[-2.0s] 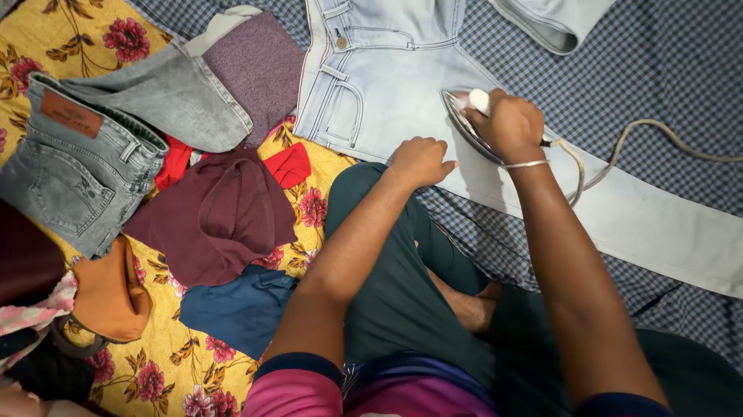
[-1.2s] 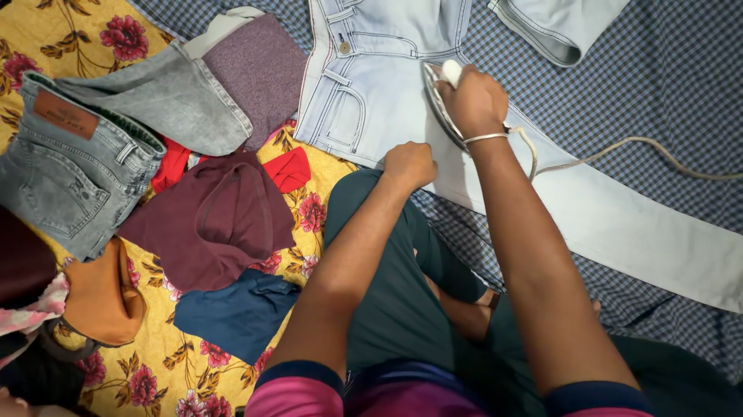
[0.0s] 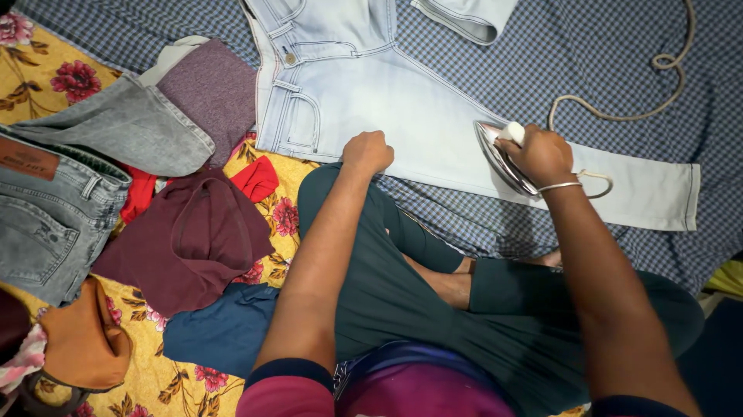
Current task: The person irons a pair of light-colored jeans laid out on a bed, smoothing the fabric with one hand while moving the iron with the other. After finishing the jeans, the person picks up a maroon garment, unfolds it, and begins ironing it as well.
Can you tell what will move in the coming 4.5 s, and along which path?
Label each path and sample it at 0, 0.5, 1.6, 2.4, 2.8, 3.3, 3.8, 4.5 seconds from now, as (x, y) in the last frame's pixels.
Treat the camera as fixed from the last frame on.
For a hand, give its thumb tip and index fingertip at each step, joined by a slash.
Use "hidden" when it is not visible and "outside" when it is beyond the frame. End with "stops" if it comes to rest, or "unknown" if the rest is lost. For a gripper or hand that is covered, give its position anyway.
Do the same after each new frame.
steel clothes iron with white handle: (514, 158) (569, 186) outside outside outside outside (647, 191) (642, 193)
left hand: (384, 149)/(379, 147) (397, 149)/(389, 150) (402, 145)/(389, 145) (586, 169)/(557, 156) (653, 208)/(658, 196) (602, 214)/(605, 198) (474, 200)/(474, 167) (482, 201)/(479, 163)
right hand: (497, 143)/(527, 142) (555, 184)/(579, 177) outside outside outside outside (640, 179)/(653, 175) (635, 178)/(654, 182)

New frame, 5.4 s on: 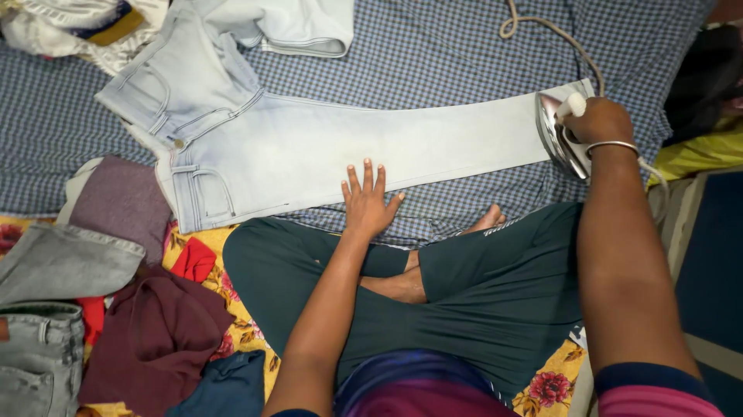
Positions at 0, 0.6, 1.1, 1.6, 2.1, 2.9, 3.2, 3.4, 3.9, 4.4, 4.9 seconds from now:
steel clothes iron with white handle: (565, 133) (522, 143) (473, 150) (450, 152) (487, 134) (472, 133) (507, 129) (539, 125) (568, 120) (545, 128) (469, 137)
left hand: (401, 195)/(379, 166) (398, 196)/(379, 167) (398, 209)/(374, 175) (404, 221)/(378, 187) (400, 205)/(378, 178) (398, 198)/(376, 171) (400, 197)/(377, 170) (400, 198)/(378, 170) (402, 197)/(379, 170) (393, 196)/(373, 165) (298, 177)/(276, 157)
right hand: (562, 124)/(579, 118) (527, 144)/(525, 133) (475, 154)/(476, 141) (453, 157)/(455, 142) (488, 142)/(502, 127) (471, 137)/(490, 125) (507, 133)/(525, 124) (538, 126)/(561, 119) (570, 117)/(592, 108) (544, 133)/(555, 116) (473, 135)/(470, 120)

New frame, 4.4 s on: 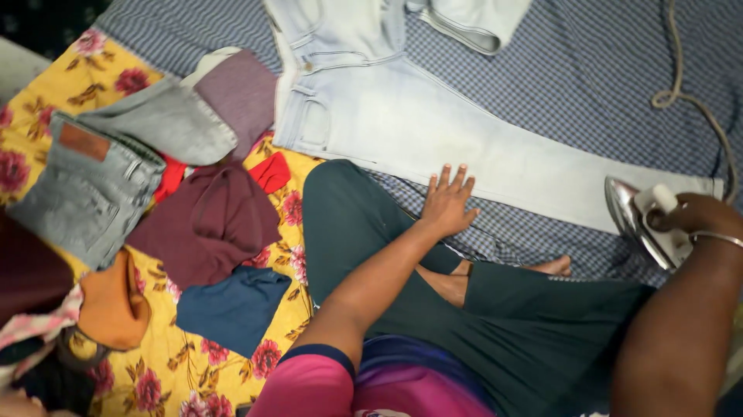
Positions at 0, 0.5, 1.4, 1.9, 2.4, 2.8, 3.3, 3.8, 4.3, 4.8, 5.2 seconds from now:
steel clothes iron with white handle: (648, 220) (573, 194) (440, 155) (387, 137) (398, 108) (407, 93) (435, 113) (493, 148) (540, 176) (605, 202) (656, 221)
left hand: (476, 212)/(472, 177) (402, 154)/(391, 128) (328, 121)/(318, 123) (329, 120)/(319, 125) (328, 119)/(321, 124) (329, 119)/(321, 125) (328, 119)/(321, 124) (328, 118)/(316, 116) (415, 184)/(411, 170) (430, 199)/(424, 184) (432, 198)/(426, 183)
right hand: (646, 224)/(663, 214) (579, 193)/(582, 179) (425, 157)/(444, 143) (376, 137)/(395, 127) (385, 98)/(408, 93) (397, 77)/(418, 73) (422, 99)/(446, 96) (476, 137)/(508, 130) (529, 171)/(551, 164) (591, 196)/(624, 193) (651, 202)/(673, 218)

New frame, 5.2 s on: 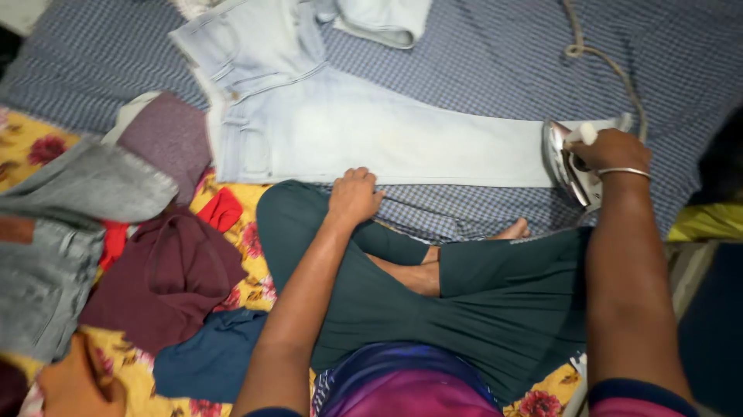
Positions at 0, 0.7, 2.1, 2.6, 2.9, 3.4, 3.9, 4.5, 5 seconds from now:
steel clothes iron with white handle: (574, 162) (588, 148) (588, 142) outside outside outside outside outside outside
left hand: (381, 194)/(371, 181) (382, 192)/(373, 178) (386, 192)/(376, 182) (387, 183)/(376, 176) (385, 180)/(377, 174) stops
right hand: (565, 147)/(586, 156) (586, 134)/(602, 140) (584, 128)/(600, 134) outside outside outside outside outside outside

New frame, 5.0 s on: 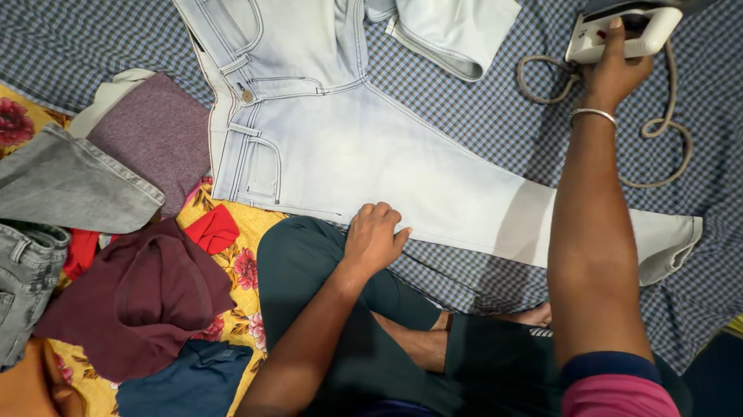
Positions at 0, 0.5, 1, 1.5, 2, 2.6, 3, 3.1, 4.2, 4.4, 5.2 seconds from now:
steel clothes iron with white handle: (623, 30) (618, 32) (601, 50) stops
light blue jeans: (371, 153) (371, 153) (371, 153) (371, 153) (371, 153) (371, 153) (365, 147) (363, 149) (365, 153) (362, 144) (399, 164)
left hand: (406, 231)/(397, 221) (406, 230)/(396, 220) (404, 236)/(393, 225) (401, 241)/(390, 230) (402, 236)/(391, 226) (403, 233)/(392, 224) (400, 240)/(389, 228) (400, 242)/(387, 230) (334, 47)/(337, 31) (298, 29)/(295, 25) (234, 196)/(225, 170)
right hand: (619, 22)/(622, 25) (616, 36)/(642, 37) (465, 173)/(499, 150) (503, 192)/(545, 177) (466, 134)/(493, 112) (455, 92)/(488, 68) (617, 247)/(612, 245) (613, 262)/(605, 257) (540, 264)/(548, 241) (553, 259)/(565, 243) (606, 251)/(622, 247)

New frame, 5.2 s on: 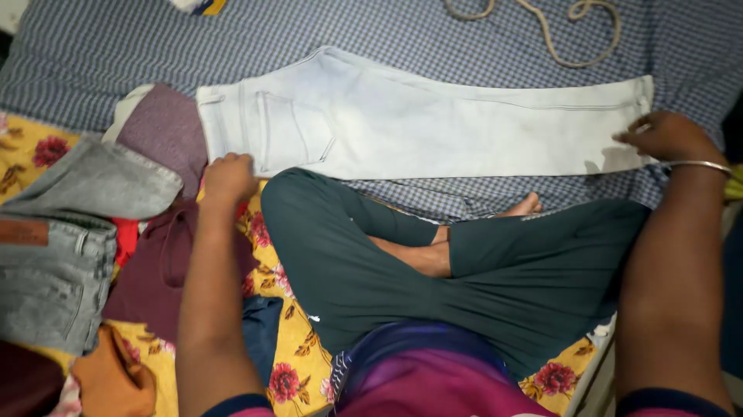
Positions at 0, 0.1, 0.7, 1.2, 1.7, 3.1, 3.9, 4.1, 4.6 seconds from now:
light blue jeans: (389, 125) (394, 127) (395, 131) (404, 123) (404, 128) (371, 105) stops
left hand: (255, 181)/(245, 163) (248, 163)/(237, 148) (226, 143)/(210, 142) (196, 133)/(190, 137) (223, 130)/(197, 123) (333, 66)/(332, 49) (362, 67)/(347, 42) (410, 107)/(399, 78) (393, 114)/(373, 83)
right hand: (618, 144)/(638, 137) (631, 135)/(649, 137) (659, 123)/(679, 120) (715, 91)/(726, 91) (645, 128)/(664, 132) (507, 91)/(513, 75) (487, 88)/(502, 57) (437, 120)/(444, 81) (487, 146)/(503, 104)

